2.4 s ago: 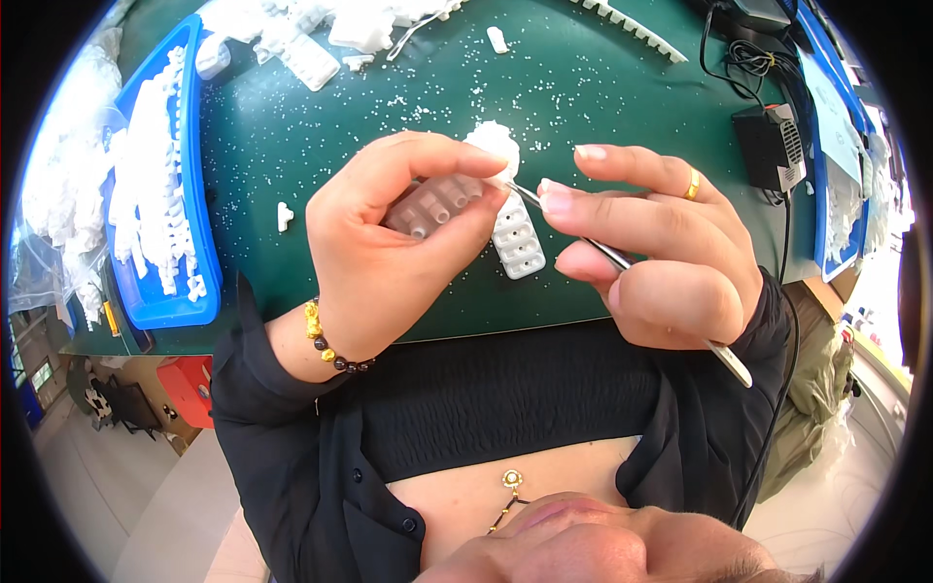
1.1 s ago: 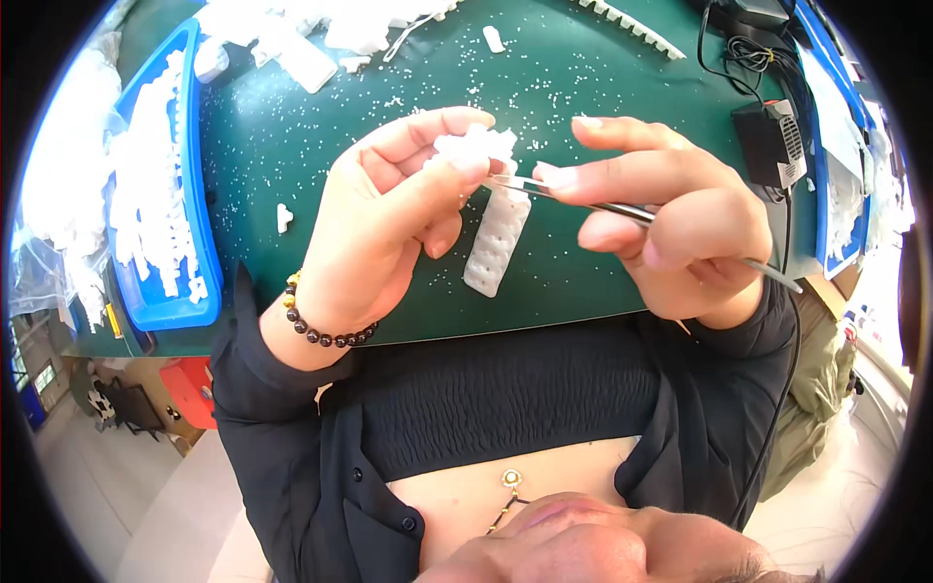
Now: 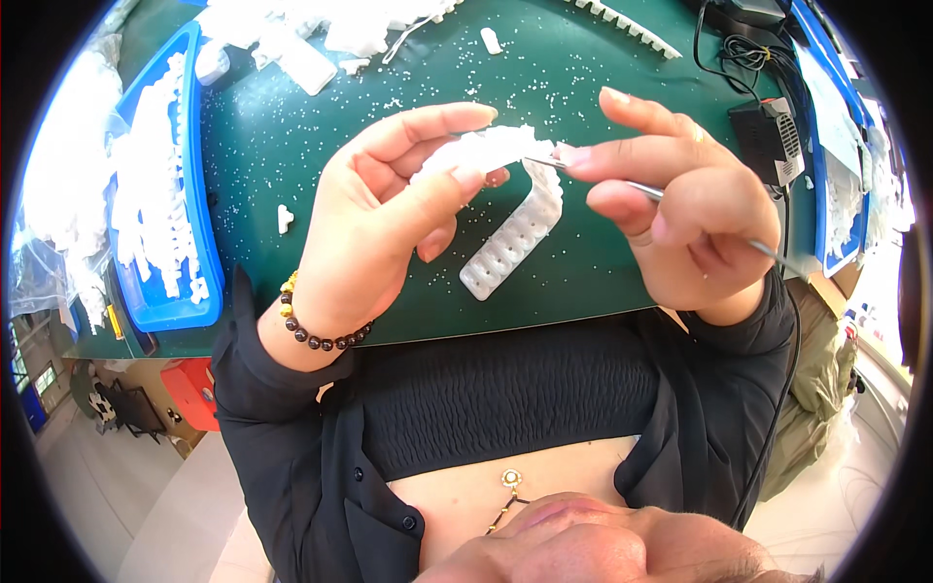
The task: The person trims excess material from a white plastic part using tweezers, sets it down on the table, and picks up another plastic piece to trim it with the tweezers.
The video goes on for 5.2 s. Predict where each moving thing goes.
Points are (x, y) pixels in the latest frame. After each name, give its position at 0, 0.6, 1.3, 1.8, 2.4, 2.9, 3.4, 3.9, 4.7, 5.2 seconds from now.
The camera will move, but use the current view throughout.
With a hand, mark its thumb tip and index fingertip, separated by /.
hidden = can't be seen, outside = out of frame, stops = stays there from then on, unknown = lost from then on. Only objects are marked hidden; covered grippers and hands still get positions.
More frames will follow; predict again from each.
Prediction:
metal tweezers: (655, 192) (667, 169) (663, 191) (657, 189) (675, 137) (662, 149) (661, 153) (634, 276) (599, 302) (604, 317)
white studded plastic strip: (525, 152) (528, 153) (529, 162) (533, 150) (536, 161) (532, 168) (530, 162) (523, 183) (523, 178) (533, 179)
left hand: (469, 168)/(480, 113) (473, 177)/(488, 119) (477, 170)/(493, 118) (482, 173)/(477, 104) (480, 171)/(481, 114) (476, 168)/(484, 112) (469, 169)/(475, 94) (488, 208)/(478, 100) (480, 213)/(489, 124) (496, 213)/(504, 144)
right hand: (605, 191)/(659, 226) (620, 176)/(673, 190) (613, 205)/(666, 209) (590, 192)/(647, 198) (648, 164)/(686, 113) (607, 180)/(618, 132) (633, 196)/(649, 132) (587, 282)/(659, 278) (553, 274)/(624, 312) (567, 290)/(629, 341)

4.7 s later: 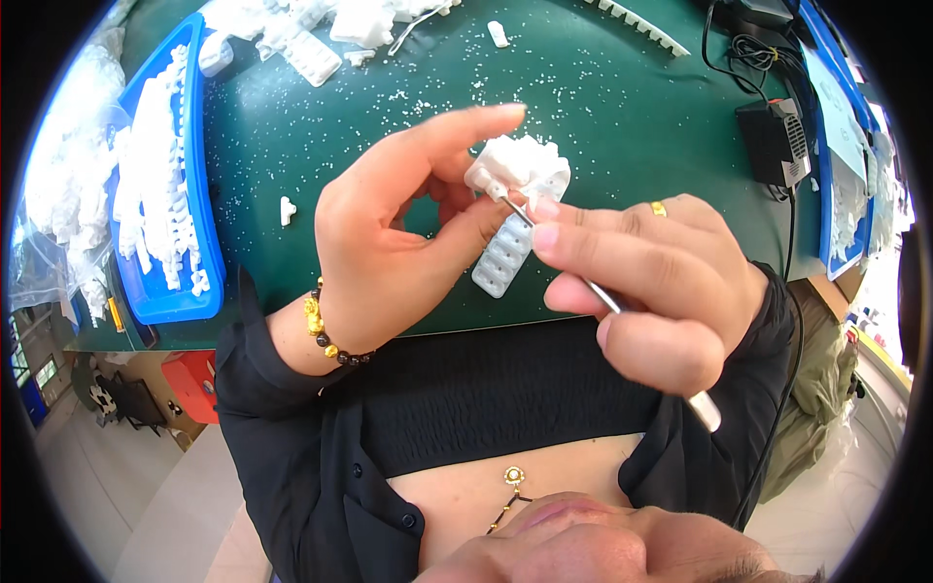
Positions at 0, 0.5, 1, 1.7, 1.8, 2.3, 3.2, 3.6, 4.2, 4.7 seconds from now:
metal tweezers: (606, 299) (611, 315) (616, 298) (609, 297) (609, 297) (587, 309) (624, 259) (636, 245) (592, 296) (616, 313)
white studded plastic strip: (531, 172) (540, 173) (525, 163) (516, 165) (516, 165) (519, 157) (513, 161) (518, 167) stops
left hand: (486, 207)/(496, 116) (503, 207)/(512, 137) (491, 200)/(464, 149) (496, 192)/(458, 145) (495, 191)/(457, 145) (487, 180)/(479, 127) (482, 171)/(479, 111) (482, 173)/(477, 114) (474, 181)/(472, 122) (494, 197)/(491, 128)
right hand: (560, 269)/(632, 310) (574, 286)/(636, 339) (570, 271)/(634, 317) (551, 277)/(611, 301) (552, 277)/(612, 302) (558, 252)/(612, 315) (558, 248)/(630, 262) (569, 235)/(634, 253) (547, 275)/(599, 300) (564, 289)/(629, 316)

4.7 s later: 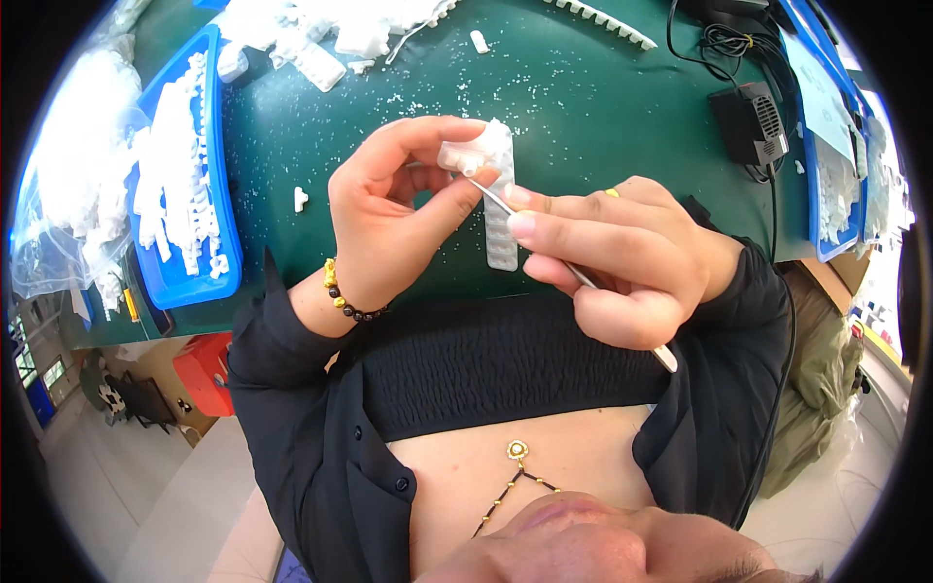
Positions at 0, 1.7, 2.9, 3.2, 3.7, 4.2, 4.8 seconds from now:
metal tweezers: (576, 271) (551, 279) (657, 42) (650, 50) (608, 52) (655, 40) hidden
white studded plastic strip: (494, 154) (491, 159) (485, 157) (108, 111) hidden hidden hidden
white studded plastic strip: (312, 61) (312, 61) (312, 61) (312, 61) (312, 61) (312, 61) (217, 64)
left hand: (475, 181)/(469, 124) (468, 170)/(457, 129) (396, 100)/(391, 67) unknown
right hand: (529, 252)/(588, 274) (522, 236)/(566, 277) (650, 41)/(661, 37) (626, 42)/(633, 32) (577, 51)/(585, 37) (637, 22)/(606, 11) (574, 41)/(564, 38)

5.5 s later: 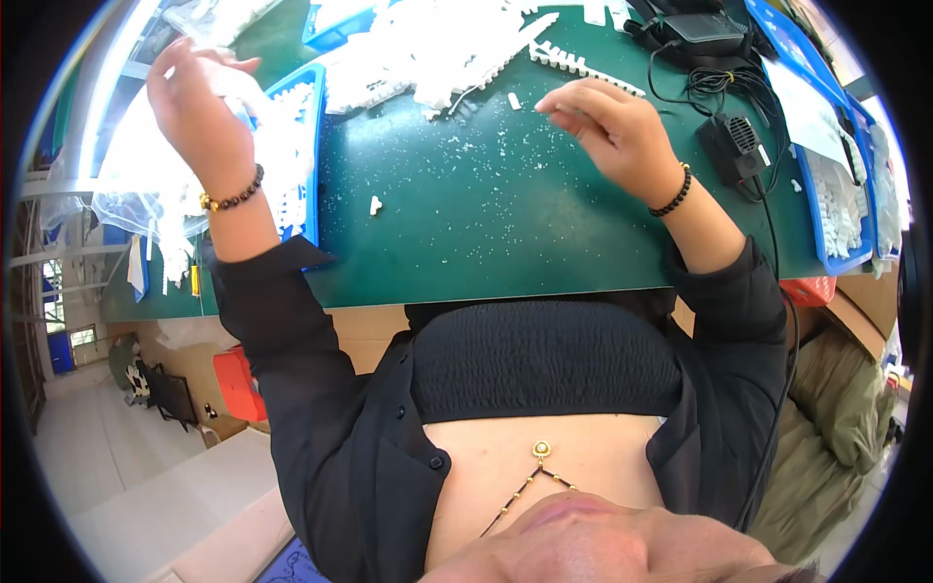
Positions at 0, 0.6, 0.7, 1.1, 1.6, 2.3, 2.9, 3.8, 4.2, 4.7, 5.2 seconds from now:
metal tweezers: hidden (572, 179) (559, 221) (575, 237) (592, 215) (599, 122) (588, 155) (575, 212) (577, 212) (577, 216) (582, 191)
white studded plastic strip: (233, 80) (454, 147) (496, 186) (505, 207) (497, 188) (491, 180) (478, 187) (480, 195) stops
left hand: (201, 54)/(211, 41) (468, 153)/(469, 67) (502, 194)/(524, 105) (516, 217)/(540, 142) (509, 199)/(519, 159) (502, 190)/(518, 157) (509, 193)/(503, 152) (510, 202)/(502, 173) stops
right hand: (560, 117)/(545, 103) (529, 168)/(506, 139) (531, 199)/(510, 171) (538, 220)/(536, 188) (555, 185)/(539, 163) (630, 58)/(574, 109) (568, 195)/(568, 158) (552, 215)/(577, 203) (555, 220)/(578, 200) (554, 223)/(573, 206) (555, 205)/(567, 191)

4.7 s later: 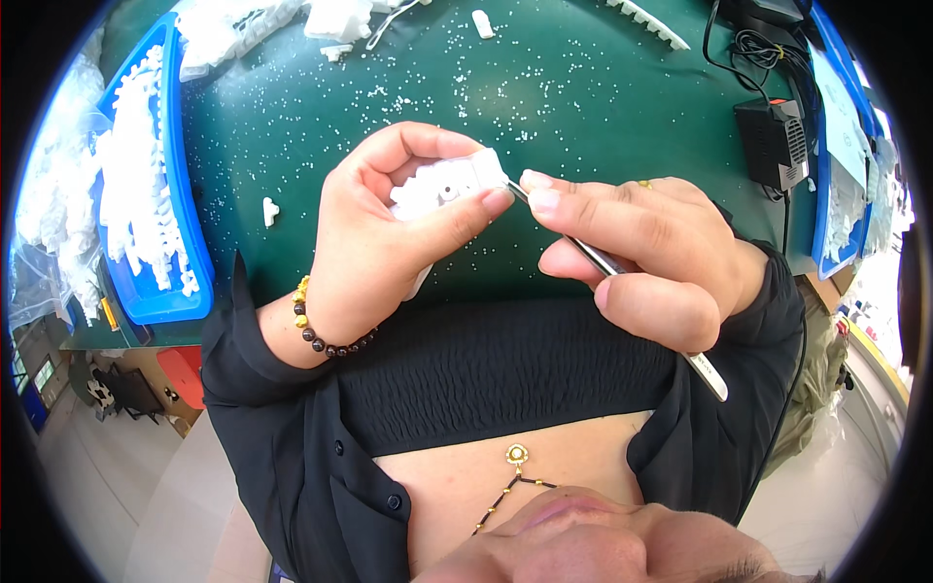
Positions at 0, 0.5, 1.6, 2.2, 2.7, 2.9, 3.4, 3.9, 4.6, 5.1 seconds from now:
metal tweezers: (612, 270) (629, 236) (644, 208) (628, 282) (618, 280) (619, 277) (617, 279) (626, 267) (618, 277) (587, 311)
white studded plastic strip: (437, 187) (438, 188) (441, 176) (443, 189) (442, 199) (441, 200) (441, 199) (443, 196) (441, 200) (445, 204)
left hand: (488, 202)/(471, 149) (488, 204)/(471, 155) (487, 185)/(497, 129) (484, 203)/(480, 136) (484, 210)/(484, 155) (483, 209)/(483, 155) (483, 210)/(482, 157) (491, 210)/(488, 155) (487, 213)/(487, 159) (489, 218)/(489, 166)
right hand: (562, 252)/(621, 278) (576, 241)/(609, 238) (580, 222)/(634, 224) (572, 272)/(647, 285) (564, 260)/(632, 286) (564, 263)/(630, 283) (560, 265)/(630, 286) (563, 248)/(629, 271) (562, 260)/(629, 280) (549, 257)/(613, 308)

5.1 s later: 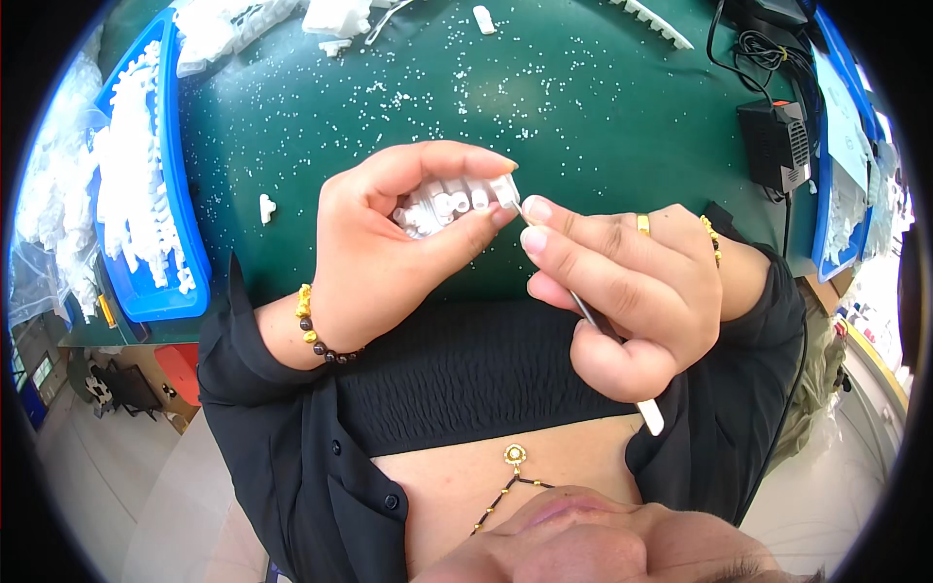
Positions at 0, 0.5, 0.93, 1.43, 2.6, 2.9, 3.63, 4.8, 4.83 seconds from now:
metal tweezers: (589, 313) (680, 181) (644, 208) (641, 213) (663, 266) (642, 274) (649, 216) (659, 279) (659, 279)
white studded plastic strip: (446, 203) (444, 180) (446, 176) (444, 172) (455, 195) (455, 202) (452, 204) (461, 196) (462, 196)
left hand: (491, 218)/(491, 165) (497, 209)/(495, 135) (494, 196)/(507, 127) (490, 191)/(508, 122) (501, 215)/(501, 152) (499, 226)/(496, 158) (490, 217)/(482, 164) (495, 222)/(485, 157) (495, 224)/(484, 158)
right hand: (551, 258)/(615, 311) (632, 202)/(692, 199) (581, 220)/(632, 221) (576, 214)/(621, 212) (582, 279)/(657, 275) (584, 262)/(654, 278) (588, 227)/(648, 223) (598, 285)/(671, 289) (596, 285)/(667, 288)

